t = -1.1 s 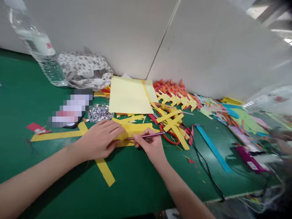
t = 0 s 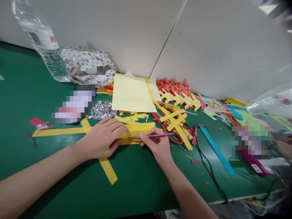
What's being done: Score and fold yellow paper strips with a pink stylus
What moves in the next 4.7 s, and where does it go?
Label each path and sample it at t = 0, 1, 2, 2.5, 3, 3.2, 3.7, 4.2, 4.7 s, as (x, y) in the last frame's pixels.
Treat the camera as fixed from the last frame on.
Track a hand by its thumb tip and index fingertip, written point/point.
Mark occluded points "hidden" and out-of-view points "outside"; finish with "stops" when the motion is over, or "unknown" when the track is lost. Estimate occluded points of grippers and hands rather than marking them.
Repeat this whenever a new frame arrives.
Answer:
pink stylus: (153, 136) (158, 136) (155, 136) (154, 136) (156, 135) (158, 135) (163, 133) (162, 135) (159, 135)
folded yellow paper: (132, 131) (132, 131) (132, 131) (132, 130) (132, 130) (132, 130) (131, 129) (127, 130) (127, 129)
left hand: (121, 138)/(128, 133) (121, 137)/(128, 132) (120, 138)/(127, 133) (121, 137)/(128, 133) (120, 138)/(127, 133) (121, 137)/(126, 133) (120, 135)/(125, 131) (143, 161)/(147, 146) (140, 157)/(143, 144)
right hand: (141, 134)/(146, 138) (145, 133)/(150, 138) (142, 133)/(148, 138) (141, 134)/(147, 138) (143, 134)/(150, 137) (146, 133)/(151, 137) (152, 130)/(157, 135) (150, 132)/(154, 136) (147, 132)/(152, 135)

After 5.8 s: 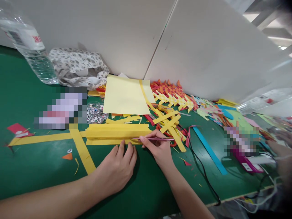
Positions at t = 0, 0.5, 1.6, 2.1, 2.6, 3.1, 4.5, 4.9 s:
pink stylus: (153, 139) (155, 139) (159, 138) (160, 138) (160, 138) (165, 139) (162, 139) (170, 139)
right hand: (140, 137)/(145, 140) (143, 137)/(148, 140) (146, 135)/(151, 139) (149, 136)/(153, 139) (149, 136)/(153, 139) (153, 136)/(158, 139) (150, 137)/(155, 141) (158, 136)/(162, 140)

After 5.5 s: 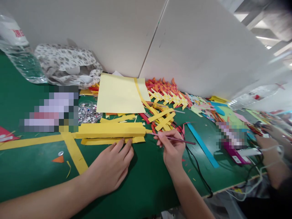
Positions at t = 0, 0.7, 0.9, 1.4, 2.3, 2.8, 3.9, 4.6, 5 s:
pink stylus: (172, 138) (165, 137) (170, 137) (140, 135) (157, 130) (154, 133) stops
folded yellow paper: (111, 130) (111, 130) (111, 130) (104, 130) (127, 106) (124, 114) (118, 118) (122, 119) (123, 116)
left hand: (130, 162)/(133, 149) (130, 164)/(137, 148) (130, 164)/(137, 149) (129, 164)/(139, 147) (132, 121)/(128, 125) (127, 126)/(125, 130) (126, 131)/(126, 133) (122, 130)/(123, 131) (128, 132)/(125, 136)
right hand: (159, 133)/(162, 136) (152, 133)/(156, 138) (158, 130)/(162, 135) (130, 135)/(129, 132) (142, 126)/(149, 126) (140, 128)/(146, 129) (138, 131)/(142, 130) (139, 130)/(143, 129) (136, 132)/(142, 128)

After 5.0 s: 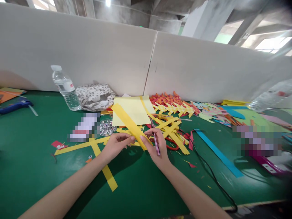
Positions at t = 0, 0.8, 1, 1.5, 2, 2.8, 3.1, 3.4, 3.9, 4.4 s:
pink stylus: (155, 137) (152, 138) (151, 138) (160, 133) (152, 138) (146, 144) (152, 144) (158, 146) (153, 141) (148, 150)
folded yellow paper: (130, 125) (127, 127) (126, 125) (139, 120) (143, 122) (140, 126) (140, 126) (140, 130) (139, 142) (143, 142)
left hand: (136, 138)/(134, 142) (136, 143)/(136, 146) (134, 143)/(135, 146) (130, 133)/(129, 143) (135, 139)/(132, 126) (132, 137)/(132, 133) (122, 127)/(121, 126) (121, 127)/(122, 129) (121, 142)/(117, 139) (123, 151)/(127, 135)
right hand: (142, 138)/(146, 134) (140, 139)/(143, 136) (140, 139)/(143, 135) (147, 133)/(153, 128) (139, 140)/(143, 133) (133, 148)/(136, 142) (141, 146)/(142, 146) (153, 144)/(146, 144) (161, 134)/(147, 136) (132, 150)/(136, 150)

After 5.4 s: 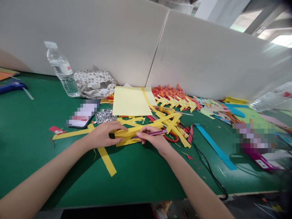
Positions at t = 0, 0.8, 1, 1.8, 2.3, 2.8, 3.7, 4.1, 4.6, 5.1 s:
pink stylus: (150, 135) (150, 137) (149, 138) (145, 137) (148, 140) (148, 141) (140, 139) (140, 139) (138, 141) (134, 141)
left hand: (123, 138)/(128, 131) (122, 133)/(125, 129) (124, 139)/(126, 132) (121, 140)/(121, 133) (124, 137)/(121, 136) (123, 145)/(123, 140) (117, 143)/(122, 137) (115, 144)/(121, 134) (113, 142)/(120, 135) (112, 143)/(119, 136)
right hand: (136, 133)/(139, 135) (136, 138)/(139, 138) (135, 141)/(139, 138) (131, 138)/(136, 138) (134, 145)/(137, 141) (135, 146)/(138, 143) (127, 143)/(131, 142) (127, 142)/(131, 141) (125, 142)/(129, 144) (124, 143)/(125, 144)

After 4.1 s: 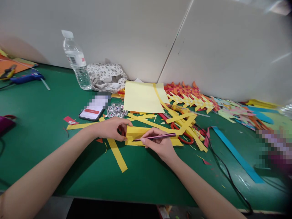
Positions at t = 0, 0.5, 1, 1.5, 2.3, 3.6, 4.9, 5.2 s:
pink stylus: (155, 137) (152, 139) (147, 140) (147, 140) (147, 140) (150, 141) (152, 140) (153, 140)
left hand: (126, 140)/(132, 130) (124, 138)/(132, 131) (123, 139)/(131, 133) (123, 140)/(130, 134) (123, 140)/(129, 134) stops
right hand: (140, 139)/(143, 139) (137, 140)/(142, 142) (136, 141)/(138, 141) (136, 141)/(138, 142) (137, 142)/(139, 143) (138, 141)/(141, 142) (140, 140)/(142, 141) (141, 140)/(144, 141)

